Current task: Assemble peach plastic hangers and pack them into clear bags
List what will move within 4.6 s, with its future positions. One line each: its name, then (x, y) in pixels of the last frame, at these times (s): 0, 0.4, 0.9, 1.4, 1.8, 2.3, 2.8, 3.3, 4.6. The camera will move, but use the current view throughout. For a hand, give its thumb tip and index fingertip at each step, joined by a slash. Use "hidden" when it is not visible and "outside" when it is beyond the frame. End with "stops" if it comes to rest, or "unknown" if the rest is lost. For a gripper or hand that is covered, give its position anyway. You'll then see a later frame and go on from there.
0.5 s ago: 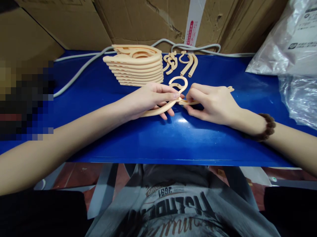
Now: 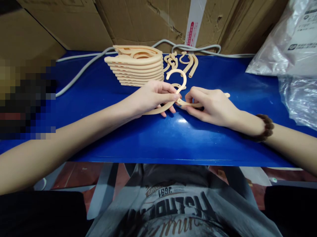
peach plastic folding hanger: (179, 98) (179, 98) (180, 98) (180, 100) (181, 100) (182, 100) (181, 98) (183, 98) (189, 89)
left hand: (181, 97)/(179, 101) (181, 94)/(182, 100) (181, 96)/(181, 110) (178, 104)/(173, 104) (178, 103)/(174, 101) (179, 102)/(173, 101) (177, 103)/(173, 101) (179, 105)/(175, 101) (177, 99)/(179, 99)
right hand: (184, 106)/(191, 107) (180, 105)/(191, 106) (180, 104)/(191, 106) (183, 107)/(191, 106) (188, 94)/(191, 98) (188, 100)/(186, 98) (187, 100)/(184, 94) (186, 95)/(183, 95) (199, 89)/(190, 87)

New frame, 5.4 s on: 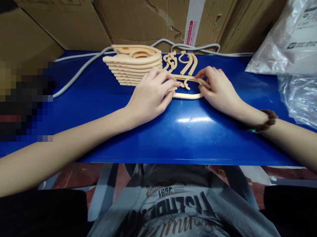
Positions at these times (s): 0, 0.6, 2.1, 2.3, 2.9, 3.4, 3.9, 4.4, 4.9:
peach plastic folding hanger: (189, 86) (191, 91) (202, 85) stops
small peach plastic clip: (177, 85) (173, 88) (175, 95) (173, 94) (172, 95) stops
left hand: (173, 90)/(179, 88) (163, 91)/(173, 91) (175, 95)/(171, 100) (173, 94)/(171, 98) (177, 97)/(168, 102) (178, 101)/(170, 101) (174, 99)/(167, 99) stops
right hand: (202, 87)/(195, 81) (185, 106)/(185, 106) (183, 103)/(184, 101) (184, 101)/(184, 99) (185, 100)/(184, 99) (184, 100)/(185, 99) (184, 100)/(186, 99) stops

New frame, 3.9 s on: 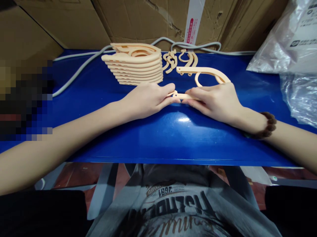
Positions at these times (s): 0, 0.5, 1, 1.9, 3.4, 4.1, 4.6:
peach plastic folding hanger: (203, 83) (202, 83) (202, 83) (202, 83) (197, 88) (198, 86) (197, 84)

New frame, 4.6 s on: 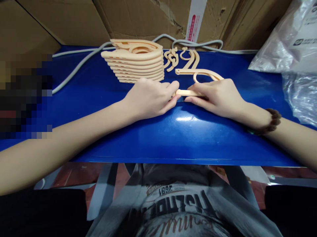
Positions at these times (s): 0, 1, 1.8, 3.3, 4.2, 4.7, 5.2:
peach plastic folding hanger: (199, 82) (197, 83) (199, 91) (200, 88) (196, 95) (194, 97) (179, 104)
small peach plastic clip: (173, 95) (173, 94) hidden (182, 104) (181, 95) (183, 92) (180, 91)
left hand: (175, 95)/(170, 93) (176, 94)/(169, 92) (171, 111)/(171, 113) (188, 110)/(181, 101) (178, 95)/(176, 94) (179, 96)/(179, 94) (176, 97)/(174, 92)
right hand: (185, 99)/(188, 96) (195, 77)/(194, 86) (196, 80)/(196, 86) (198, 81)/(196, 81) (192, 90)/(196, 97) (190, 94)/(197, 101) (185, 116)/(185, 109)

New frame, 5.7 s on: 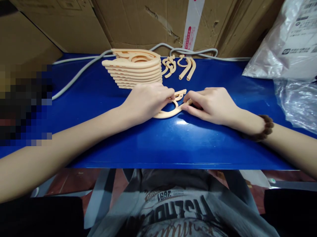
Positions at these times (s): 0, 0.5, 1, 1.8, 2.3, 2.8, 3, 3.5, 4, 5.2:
peach plastic folding hanger: (171, 106) (169, 103) (170, 103) (168, 102) (170, 104) (172, 102) (173, 99) (173, 97) (173, 98) (172, 100)
small peach plastic clip: (165, 66) (165, 66) (168, 65) (183, 66) (196, 87) (197, 97) (197, 96) (201, 95) (198, 97) (197, 100)
left hand: (169, 97)/(168, 100) (167, 94)/(167, 97) (164, 90)/(171, 95) (165, 91)/(171, 95) (168, 94)/(170, 96) (182, 113)/(178, 113) (184, 108)/(179, 109) (183, 106)/(185, 107) (184, 106)/(185, 108) (183, 107)/(184, 110)
right hand: (181, 106)/(185, 104) (183, 63)/(186, 62) (162, 56)/(178, 52) (185, 76)/(189, 76) (194, 96)/(202, 98) (195, 99)/(197, 105) (195, 98)/(202, 105) (191, 98)/(194, 107) (192, 100)/(193, 101) (193, 102)/(191, 102)

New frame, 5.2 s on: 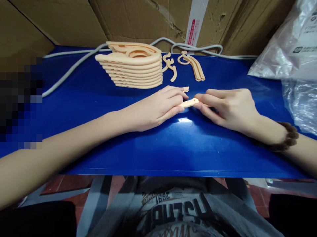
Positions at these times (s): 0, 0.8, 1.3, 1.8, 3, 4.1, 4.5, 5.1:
peach plastic folding hanger: (173, 101) (175, 104) (177, 113) (179, 114) (179, 108) (181, 109) (188, 113) (187, 109)
small peach plastic clip: hidden hidden hidden hidden hidden (181, 96) (188, 99) (175, 103)
small peach plastic clip: (201, 102) (207, 110) (211, 130) (207, 122) (196, 118) (194, 101) (176, 102) (174, 113)
left hand: (185, 109)/(185, 111) (184, 112)/(186, 115) (175, 108)/(184, 103) (183, 110)/(185, 97) (179, 107)/(183, 99) (173, 101)/(187, 96) (171, 114)/(189, 94) (183, 127)/(190, 91)
right hand: (195, 103)/(193, 103) (193, 110)/(194, 110) (198, 149)/(194, 123) (192, 143)/(193, 113) (194, 123)/(184, 121) (201, 100)/(192, 98) (188, 115)/(188, 99) (187, 128)/(182, 105)

